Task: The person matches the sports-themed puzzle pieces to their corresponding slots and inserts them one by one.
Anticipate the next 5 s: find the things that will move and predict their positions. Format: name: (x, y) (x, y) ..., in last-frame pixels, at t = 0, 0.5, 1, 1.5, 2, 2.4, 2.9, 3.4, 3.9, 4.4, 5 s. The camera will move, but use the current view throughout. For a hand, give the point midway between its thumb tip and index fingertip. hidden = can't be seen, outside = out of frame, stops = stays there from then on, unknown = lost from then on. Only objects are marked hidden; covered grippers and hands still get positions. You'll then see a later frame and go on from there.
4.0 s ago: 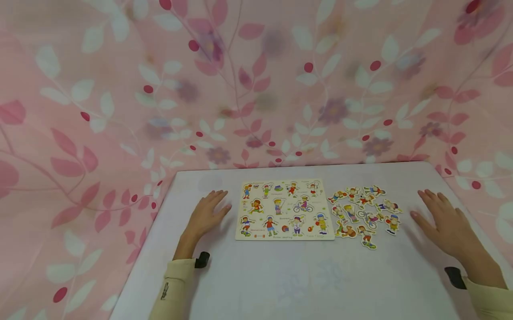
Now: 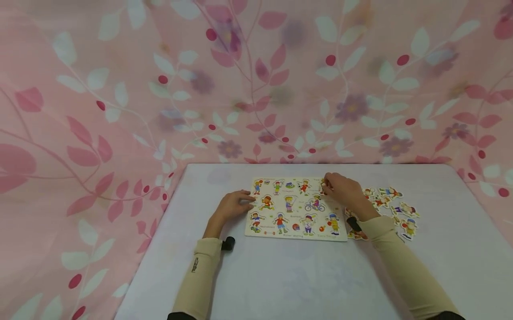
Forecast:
puzzle piece of child in yellow top and blue trousers: (325, 184) (292, 184) (266, 181) (256, 184) stops
right hand: (323, 188) (291, 188) (266, 184) (258, 187) (257, 188) (263, 183) (275, 184) (284, 195) (305, 201) (336, 207) (348, 213)

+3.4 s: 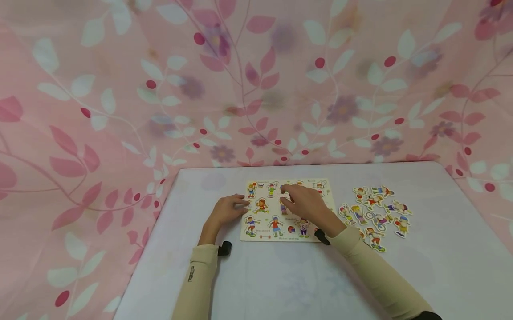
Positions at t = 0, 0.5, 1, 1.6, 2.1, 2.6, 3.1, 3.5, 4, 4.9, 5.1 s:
puzzle piece of child in green shirt: (345, 213) (345, 213) (345, 213) (345, 213) (346, 212) (343, 207) (328, 199) (308, 195) (290, 189) (275, 185) (273, 186)
right hand: (279, 198) (299, 203) (330, 208) (343, 214) (345, 217) (343, 212) (326, 204) (305, 199) (287, 191) (273, 186) (271, 187)

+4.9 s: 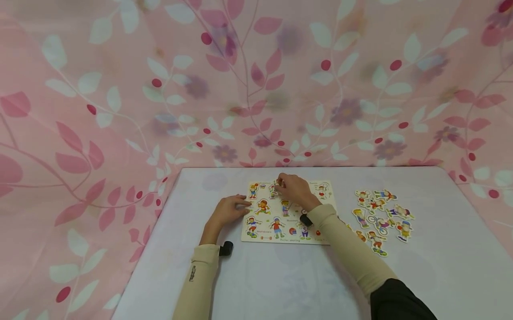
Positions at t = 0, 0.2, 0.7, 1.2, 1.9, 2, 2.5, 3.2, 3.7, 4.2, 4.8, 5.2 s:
right hand: (275, 187) (274, 188) (271, 191) (271, 193) (276, 189) (278, 189) (288, 190) (310, 194) (334, 196) (356, 196) (370, 199) (375, 204)

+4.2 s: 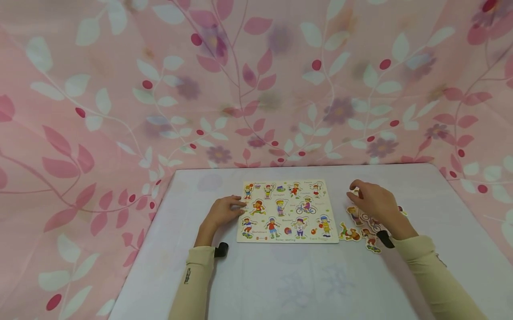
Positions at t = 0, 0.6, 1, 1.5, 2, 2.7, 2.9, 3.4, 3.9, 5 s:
puzzle piece of soccer player in red shirt: (369, 201) (369, 201) (370, 198) (371, 198) (371, 197) (347, 195) (340, 192) (322, 190) (308, 189) (294, 189)
right hand: (349, 194) (364, 196) (368, 201) (371, 206) (370, 203) (349, 195) (343, 193) (326, 190) (310, 186) (294, 188)

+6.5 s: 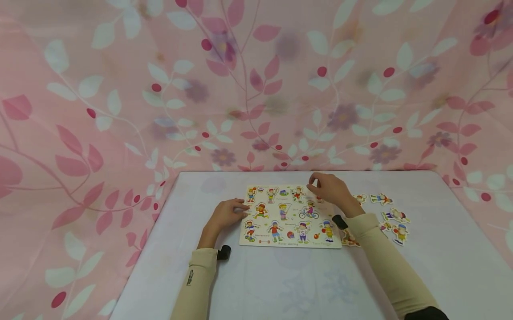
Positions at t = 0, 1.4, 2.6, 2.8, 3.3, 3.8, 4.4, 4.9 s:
puzzle piece of racket player in red shorts: (360, 199) hidden (358, 200) (358, 199) (358, 199) (355, 196) (344, 193) (331, 191)
right hand: (308, 187) (339, 198) (360, 203) (360, 204) (360, 203) (356, 200) (344, 195) (332, 192)

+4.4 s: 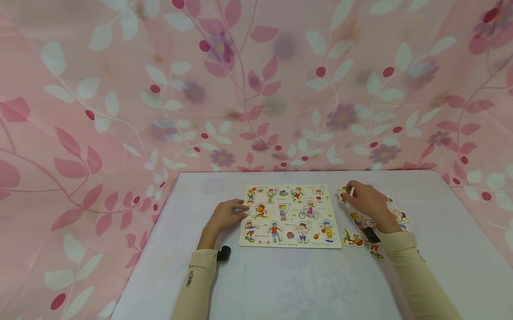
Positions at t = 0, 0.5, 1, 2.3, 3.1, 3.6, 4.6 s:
puzzle piece of racket player in red shorts: (344, 193) (331, 191) (322, 192) stops
right hand: (344, 195) (331, 192) (323, 193) (320, 195) (327, 198) (334, 207) (348, 241)

